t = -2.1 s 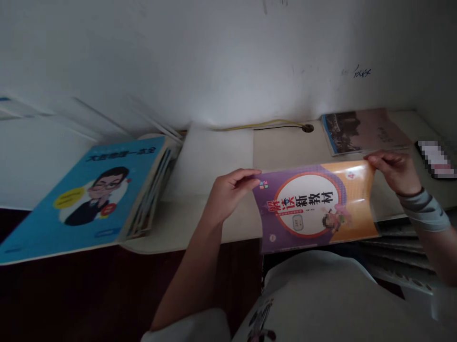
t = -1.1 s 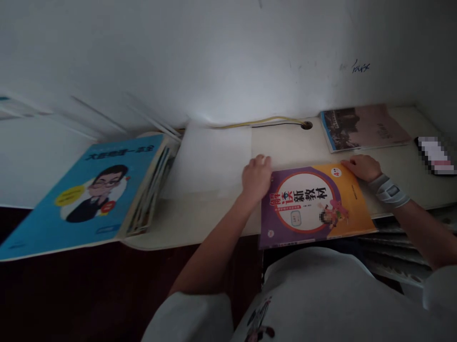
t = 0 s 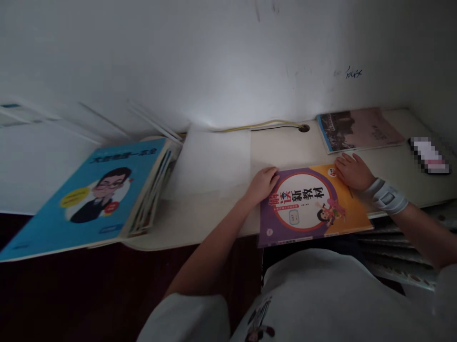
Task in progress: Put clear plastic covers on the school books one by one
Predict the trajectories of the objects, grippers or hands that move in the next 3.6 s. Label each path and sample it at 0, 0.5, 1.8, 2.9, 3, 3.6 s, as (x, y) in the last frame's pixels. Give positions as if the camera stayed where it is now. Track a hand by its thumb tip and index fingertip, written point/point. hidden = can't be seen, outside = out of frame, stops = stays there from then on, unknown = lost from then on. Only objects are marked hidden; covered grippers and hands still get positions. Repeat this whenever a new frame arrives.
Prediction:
purple and orange book: (311, 203) (310, 203) (310, 210) (311, 218) (311, 220) (326, 153)
left hand: (277, 176)/(278, 171) (279, 170)/(279, 172) (299, 172)/(294, 175) (298, 174)/(295, 181) (300, 172)/(298, 178) (287, 164)/(287, 163)
right hand: (333, 170)/(331, 165) (312, 164)/(314, 165) (302, 169)/(307, 174) (303, 175)/(308, 179) (304, 175)/(306, 180) (354, 129)/(344, 141)

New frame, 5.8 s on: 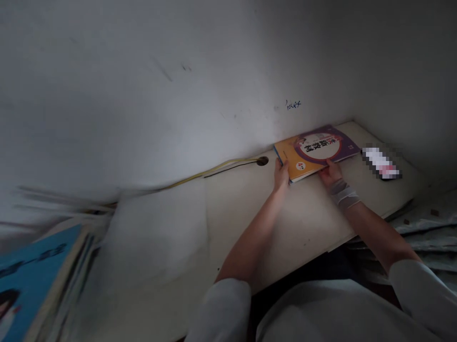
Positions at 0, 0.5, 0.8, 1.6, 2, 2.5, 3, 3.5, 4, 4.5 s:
purple and orange book: (316, 150) (312, 152) (313, 153) (308, 151) (309, 161) stops
clear plastic book cover: (154, 237) (154, 237) (154, 237) (154, 237) (154, 237) (154, 237) (159, 253) (244, 238) (259, 235) (219, 254)
right hand: (323, 156)/(321, 153) (321, 161)/(319, 169) unknown

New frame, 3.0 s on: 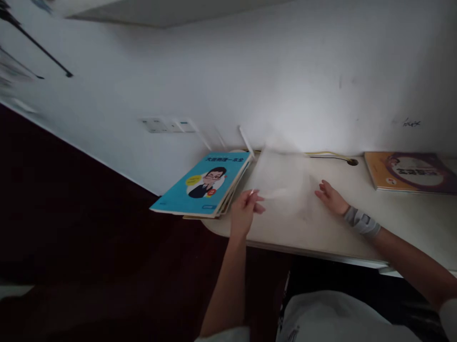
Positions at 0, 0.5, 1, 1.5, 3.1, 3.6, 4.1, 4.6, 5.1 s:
blue book with cartoon man: (204, 183) (204, 183) (204, 183) (204, 183) (218, 195) (257, 194) (301, 192) (357, 214) (355, 210)
clear plastic book cover: (282, 182) (333, 202) (342, 208) (317, 201) (307, 213) (301, 213) (296, 215) (291, 216) (291, 216)
left hand: (257, 193)/(259, 191) (309, 225)/(301, 204) (353, 251)/(355, 239) (277, 228)/(279, 223) (215, 193)/(208, 199) unknown
right hand: (314, 191)/(317, 180) (366, 211)/(369, 216) (370, 208)/(377, 219) (384, 204)/(390, 216) (322, 255)/(315, 220) (313, 256)/(309, 220) (369, 187)/(337, 182) (377, 208)/(369, 201) (370, 195)/(364, 190)

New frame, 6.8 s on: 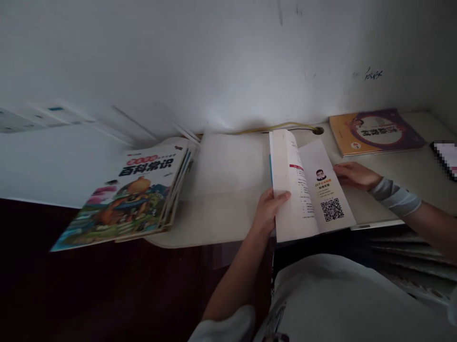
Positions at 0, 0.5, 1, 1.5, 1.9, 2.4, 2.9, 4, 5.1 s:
blue book with cartoon man: (308, 186) (287, 190) (303, 193) (279, 200) (290, 196) (289, 197) (287, 200) (290, 197) (293, 195)
clear plastic book cover: (239, 219) (239, 219) (291, 200) (331, 186) (338, 179) (342, 184) (342, 186) (347, 180) (357, 181)
left hand: (291, 194)/(289, 190) (244, 202)/(243, 193) (241, 214)/(240, 202) (267, 198)/(255, 189) (329, 204)/(325, 184) (332, 209)/(326, 196) (329, 212)/(325, 197) (331, 209)/(332, 193) (331, 176)/(335, 169)
right hand: (330, 169)/(329, 174) (324, 170)/(319, 175) (354, 164)/(358, 167) (349, 171)/(347, 163) (339, 205)/(342, 186) (349, 198)/(346, 192) (350, 196)/(349, 191) (361, 181)/(357, 186) (363, 211)/(363, 198)

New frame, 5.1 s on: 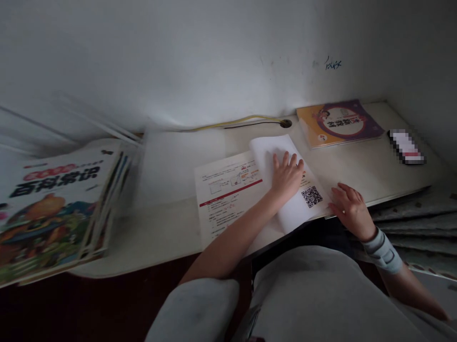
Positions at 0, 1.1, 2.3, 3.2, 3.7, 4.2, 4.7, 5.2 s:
blue book with cartoon man: (261, 195) (262, 189) (261, 190) (265, 187) (271, 192) (271, 192) (272, 190) (278, 187)
clear plastic book cover: (321, 175) (318, 171) (318, 172) (319, 170) (326, 170) (326, 168) (325, 160) (322, 147)
left hand: (300, 171)/(304, 163) (322, 203)/(315, 188) (326, 209)/(321, 189) (315, 185)/(309, 158) (300, 165)/(290, 152) (307, 169)/(294, 153) (283, 154)/(273, 138) (279, 133)/(274, 143)
right hand: (332, 203)/(332, 190) (328, 197)/(331, 186) (341, 187)/(335, 187) (332, 195)/(328, 192) (344, 191)/(340, 183) (339, 192)/(334, 184) (335, 196)/(331, 191) (316, 204)/(314, 216)

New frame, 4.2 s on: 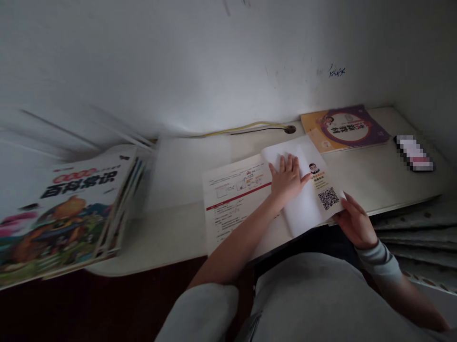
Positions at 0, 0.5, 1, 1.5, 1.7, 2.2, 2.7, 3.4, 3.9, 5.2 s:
blue book with cartoon man: (273, 198) (274, 196) (281, 193) (291, 193) (290, 188) (286, 186) (283, 190) (285, 195) (284, 194) (285, 190)
clear plastic book cover: (329, 175) (328, 166) (325, 153) (307, 131) (295, 112) (282, 113) (270, 120) (276, 130) (271, 136) (275, 131)
left hand: (310, 175)/(298, 158) (286, 160)/(276, 144) (283, 139)/(278, 149) (262, 159)/(266, 151) (250, 167)/(254, 156) (240, 162)/(240, 166) (239, 170)/(230, 157) (239, 178)/(235, 174) (238, 174)/(234, 182) (237, 181)/(235, 188)
right hand: (342, 199)/(337, 191) (338, 203)/(335, 198) (318, 211)/(317, 223) (343, 164)/(348, 176) (333, 146)/(333, 154) (326, 158)/(326, 155) (320, 161)/(320, 156) (326, 159)/(332, 167) (324, 169)/(324, 167) (327, 164)/(335, 171)

